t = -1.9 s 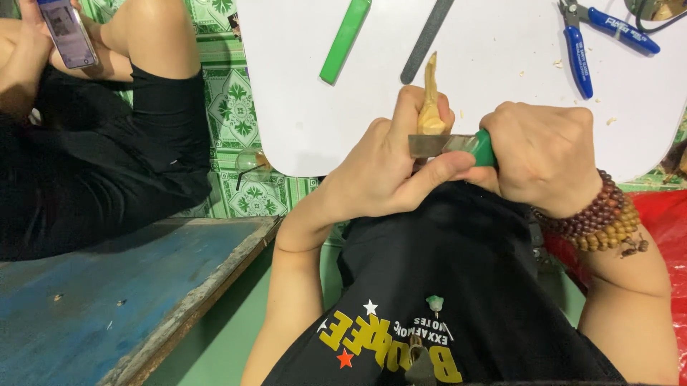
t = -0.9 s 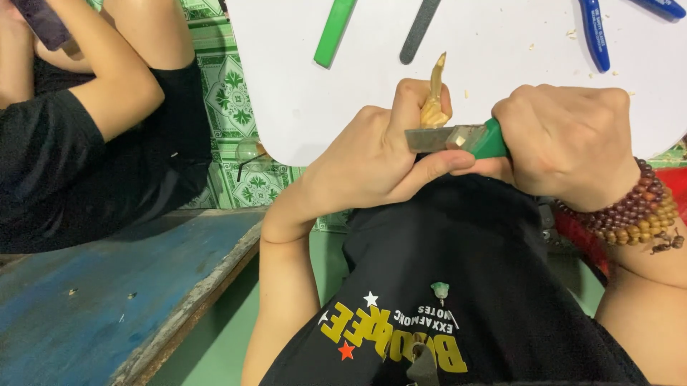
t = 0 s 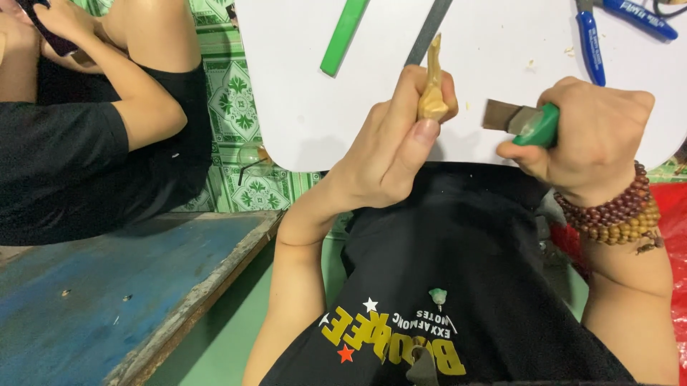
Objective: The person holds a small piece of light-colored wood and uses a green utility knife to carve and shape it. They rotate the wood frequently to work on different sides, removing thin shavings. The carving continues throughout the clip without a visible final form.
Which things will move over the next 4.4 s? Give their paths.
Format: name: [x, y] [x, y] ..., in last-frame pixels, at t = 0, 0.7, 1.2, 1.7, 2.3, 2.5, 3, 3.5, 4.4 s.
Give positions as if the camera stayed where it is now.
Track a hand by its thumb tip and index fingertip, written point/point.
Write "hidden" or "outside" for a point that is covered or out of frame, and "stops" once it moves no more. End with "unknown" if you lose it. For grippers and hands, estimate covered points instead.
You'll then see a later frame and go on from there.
small light-colored carved wood piece: [433, 91] [470, 106] [461, 111] [453, 88] [450, 74] [452, 76] [454, 84] [457, 93] [449, 99]
green utility knife with wide blade: [539, 127] [581, 127] [561, 111] [555, 109] [517, 141] [513, 145] [498, 142] [503, 138] [490, 142]
left hand: [433, 119]/[442, 114] [466, 128]/[485, 91] [465, 135]/[472, 86] [446, 109]/[486, 67] [445, 117]/[462, 38] [442, 119]/[461, 59] [456, 146]/[458, 69] [466, 149]/[465, 94] [475, 144]/[460, 109]
right hand: [508, 159]/[548, 103] [499, 112]/[520, 86] [493, 90]/[502, 85] [520, 111]/[544, 91] [488, 162]/[511, 112] [488, 159]/[514, 123] [485, 163]/[528, 125] [487, 159]/[527, 122] [495, 115]/[513, 140]

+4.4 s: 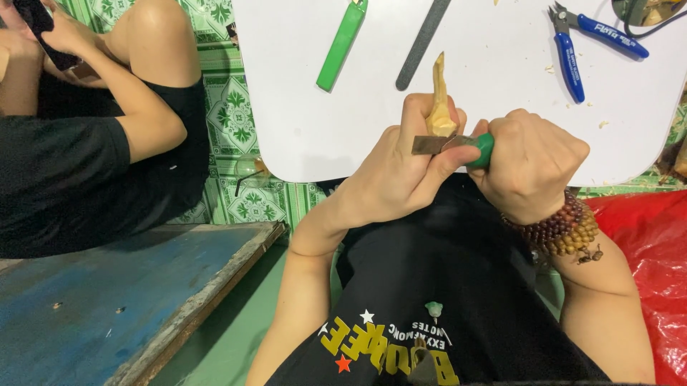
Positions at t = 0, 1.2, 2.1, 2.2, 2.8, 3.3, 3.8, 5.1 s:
small light-colored carved wood piece: [440, 109] [450, 139] [459, 127] [457, 127] [447, 125] [449, 124] [453, 126] [440, 126]
green utility knife with wide blade: [480, 150] [535, 126] [483, 158] [478, 160] [486, 147] [479, 156] [479, 158] [471, 167]
left hand: [465, 150]/[450, 119] [439, 144]/[448, 128] [474, 166]/[485, 101] [470, 160]/[479, 106] [474, 156]/[471, 102] [470, 159]/[463, 107] [468, 165]/[466, 87] [476, 186]/[449, 91]
right hand: [483, 124]/[501, 149] [464, 138]/[478, 111] [465, 154]/[495, 155] [475, 140]/[491, 157] [485, 125]/[504, 148] [480, 131]/[497, 155] [474, 136]/[491, 152] [462, 146]/[481, 159]

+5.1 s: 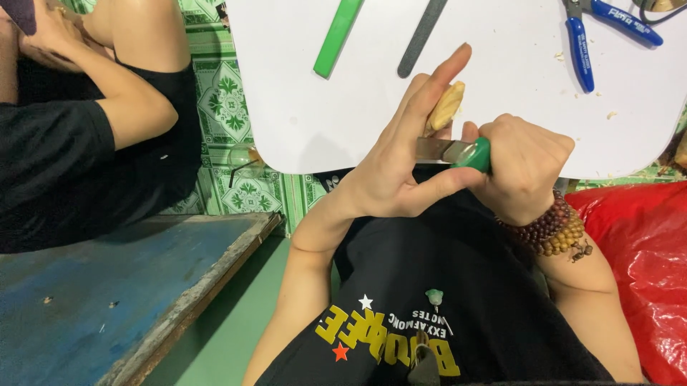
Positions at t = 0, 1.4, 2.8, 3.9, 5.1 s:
small light-colored carved wood piece: [444, 110] [451, 116] [444, 117] [448, 128] [449, 92]
green utility knife with wide blade: [474, 154] [480, 148] [478, 150] [486, 145] [573, 106]
left hand: [481, 175]/[456, 71] [464, 156]/[467, 82] [460, 159]/[446, 76] [463, 148]/[465, 97] [455, 128]/[445, 60]
right hand: [465, 131]/[484, 146] [473, 123]/[489, 139] [471, 127]/[490, 146] [486, 120]/[500, 136] [538, 106]/[540, 78]

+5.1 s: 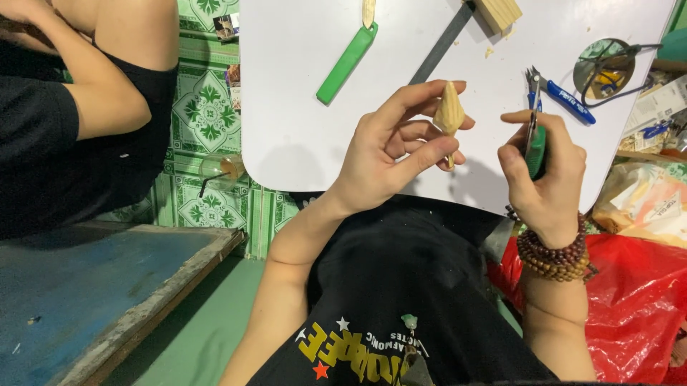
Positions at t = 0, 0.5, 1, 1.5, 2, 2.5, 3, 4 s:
small light-colored carved wood piece: [450, 116] [445, 120] [445, 128] [466, 143] [485, 135] [481, 143] [465, 155] [470, 134]
green utility knife with wide blade: [535, 146] [512, 165] [492, 169] [477, 186] [481, 180] [505, 192] [512, 163] [496, 176]
left hand: [451, 147]/[449, 89] [449, 150]/[444, 98] [450, 145]/[444, 109] [446, 147]/[457, 126] [453, 154]/[472, 124] [465, 158]/[472, 139] [471, 169]/[472, 150] [473, 152]/[475, 107]
right hand: [508, 142]/[510, 121] [482, 164]/[491, 142] [484, 183]/[482, 160] [466, 201]/[472, 175] [467, 195]/[481, 166] [480, 187]/[487, 179] [479, 160]/[472, 158] [482, 183]/[492, 163]

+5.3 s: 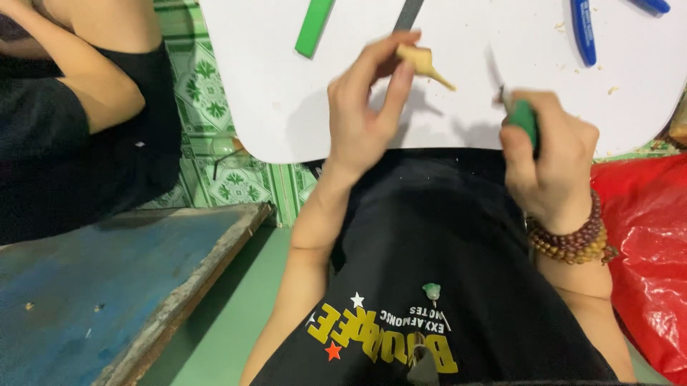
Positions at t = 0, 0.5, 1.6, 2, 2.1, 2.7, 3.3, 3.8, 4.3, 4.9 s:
small light-colored carved wood piece: [422, 63] [410, 58] [413, 49] [417, 40] [416, 40] [413, 40] [413, 40] stops
green utility knife with wide blade: [521, 119] [462, 97] [432, 86] [431, 91] [428, 92] [429, 88] [430, 82] [444, 83] [437, 90] [467, 95]
left hand: [408, 65]/[414, 37] [404, 70]/[403, 39] [406, 52]/[406, 21] [411, 54]/[405, 21] [409, 53]/[406, 20] [411, 52]/[410, 19] [408, 51]/[411, 15] [412, 51]/[410, 18] [413, 50]/[410, 15] [413, 48]/[410, 12]
right hand: [511, 121]/[506, 104] [458, 109]/[467, 69] [429, 102]/[445, 62] [432, 109]/[439, 65] [430, 108]/[433, 66] [428, 104]/[438, 63] [428, 98]/[439, 58] [438, 102]/[458, 62] [434, 104]/[448, 69] [456, 106]/[473, 86]

